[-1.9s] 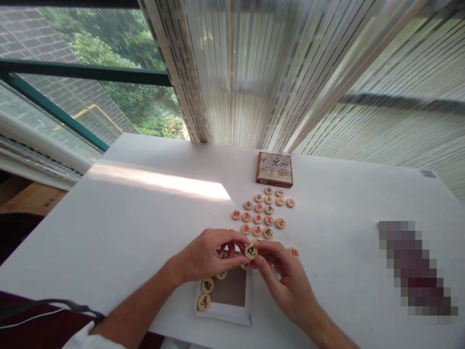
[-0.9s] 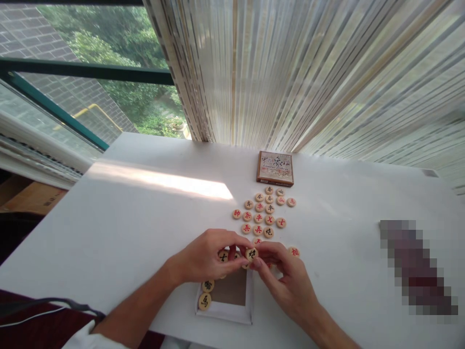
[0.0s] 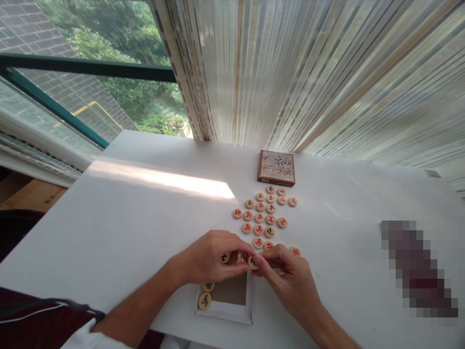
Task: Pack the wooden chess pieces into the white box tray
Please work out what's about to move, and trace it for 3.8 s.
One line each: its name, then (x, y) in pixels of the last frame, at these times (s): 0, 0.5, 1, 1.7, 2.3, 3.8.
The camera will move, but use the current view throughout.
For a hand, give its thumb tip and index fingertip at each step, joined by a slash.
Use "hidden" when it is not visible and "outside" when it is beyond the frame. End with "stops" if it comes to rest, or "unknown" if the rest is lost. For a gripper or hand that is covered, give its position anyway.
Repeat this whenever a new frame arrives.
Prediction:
left hand: (248, 270)/(256, 258) (245, 266)/(253, 253) (248, 265)/(252, 249) (253, 275)/(245, 258) (247, 258)/(248, 257) (247, 269)/(255, 258)
right hand: (257, 257)/(259, 264) (261, 260)/(256, 255) (255, 267)/(254, 252) (252, 270)/(251, 265) (253, 267)/(253, 262) (253, 264)/(258, 262)

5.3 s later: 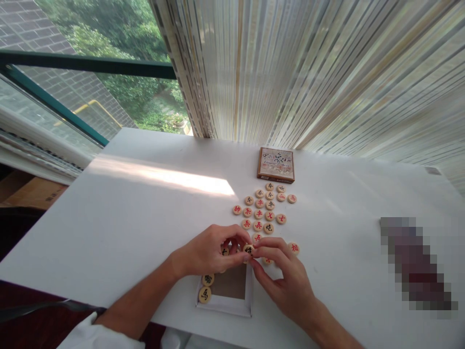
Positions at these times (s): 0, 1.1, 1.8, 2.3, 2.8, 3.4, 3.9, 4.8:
wooden chess piece with black cannon character: (248, 250) (251, 252) (250, 248) (254, 252) (251, 267) (251, 270) (236, 275) (233, 268)
left hand: (248, 257)/(250, 246) (244, 249)/(252, 247) (246, 258)/(252, 243) (238, 248)/(243, 237) (222, 261)/(226, 245) (210, 267)/(221, 256) (209, 270)/(222, 265) (209, 268)/(218, 252)
right hand: (257, 259)/(254, 256) (256, 259)/(255, 251) (258, 257)/(253, 247) (259, 256)/(252, 251) (250, 265)/(252, 269) (257, 263)/(243, 255) (238, 286)/(233, 268) (236, 282)/(231, 277)

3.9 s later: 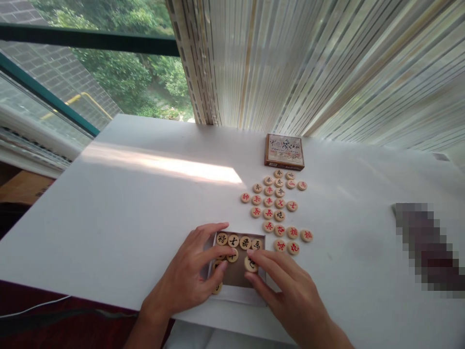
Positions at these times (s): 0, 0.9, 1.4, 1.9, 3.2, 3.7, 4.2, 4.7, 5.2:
wooden chess piece with black cannon character: (251, 264) (245, 257) stops
wooden chess piece with black chariot character: (280, 193) (280, 193) (280, 193) (280, 193) (280, 193) (280, 193) (281, 192) (283, 193) (292, 194)
left hand: (219, 260)/(233, 254) (219, 257)/(229, 240) (221, 261)/(230, 238) (226, 257)/(232, 233) (226, 255)/(231, 230) (217, 246)/(224, 229) (210, 241)/(221, 230) (213, 241)/(222, 229) (214, 241)/(221, 230)
right hand: (253, 274)/(248, 255) (251, 270)/(244, 266) (250, 266)/(245, 264) (253, 266)/(246, 263) (259, 266)/(253, 263) (308, 219)/(292, 207) (301, 196)/(277, 192) (305, 197)/(282, 193) (312, 200)/(292, 195)

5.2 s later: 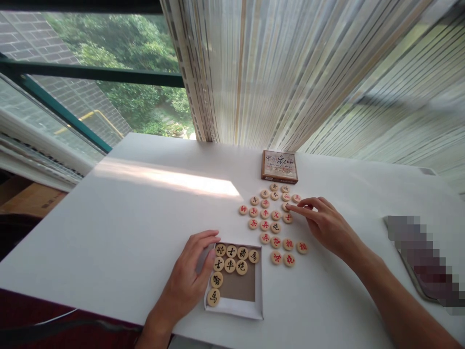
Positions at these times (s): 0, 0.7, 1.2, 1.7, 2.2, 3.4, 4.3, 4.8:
wooden chess piece with black chariot character: (286, 207) (308, 219) (307, 219) (308, 219) (308, 218) (315, 215) (256, 271) (250, 276)
left hand: (212, 252)/(219, 241) (212, 252)/(219, 241) (212, 252)/(219, 241) (212, 252)/(219, 241) (212, 251)/(219, 241) (212, 251)/(219, 241) (240, 281)/(250, 270) (247, 283)/(254, 269)
right hand: (305, 212)/(287, 207) (317, 222)/(311, 214) (310, 223)/(308, 216) (310, 222)/(309, 214) (309, 222)/(308, 213) (313, 222)/(313, 214) (266, 275)/(256, 264) (257, 279)/(251, 271)

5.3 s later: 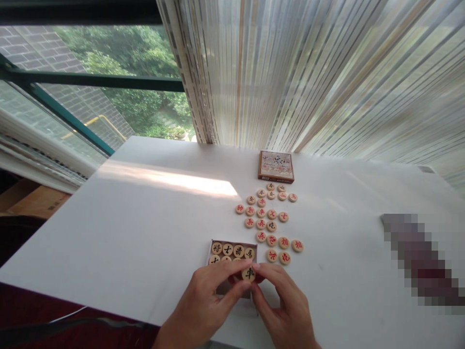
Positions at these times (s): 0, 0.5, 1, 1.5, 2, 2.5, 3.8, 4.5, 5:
wooden chess piece with black chariot character: (248, 274) (250, 272) (247, 276) (248, 273) (250, 277) (255, 271) (255, 269) (278, 283) (269, 294)
left hand: (246, 284)/(253, 262) (246, 280)/(253, 260) (253, 277)/(252, 272) (242, 268)/(251, 260) (245, 286)/(252, 270) (221, 266)/(228, 247) (228, 273)/(233, 257) (272, 286)/(274, 273) (266, 295)/(269, 281)
right hand: (257, 284)/(252, 268) (258, 283)/(255, 268) (256, 288)/(252, 275) (256, 282)/(251, 268) (257, 288)/(250, 277) (257, 278)/(252, 269) (259, 277)/(253, 269) (288, 306)/(283, 289) (276, 308)/(268, 290)

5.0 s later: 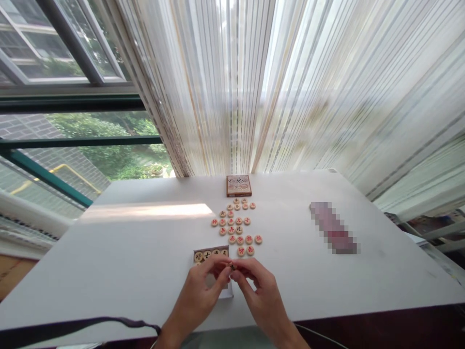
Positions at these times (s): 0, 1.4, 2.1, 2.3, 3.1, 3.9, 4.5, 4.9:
wooden chess piece with black chariot character: (232, 268) (218, 275) (217, 277) (217, 281) (218, 280) (219, 278) (214, 277) (215, 275)
left hand: (230, 269)/(233, 262) (211, 281)/(217, 279) (209, 284)/(214, 278) (202, 274)/(206, 270) (192, 273)/(194, 262) (196, 308)/(197, 270) (197, 306)/(194, 284) (198, 308)/(191, 289)
right hand: (236, 273)/(230, 264) (231, 274)/(225, 275) (228, 283)/(215, 279) (226, 285)/(216, 281) (223, 282)/(216, 284) (220, 278)/(219, 283) (219, 279)/(212, 282) (218, 276)/(214, 282)

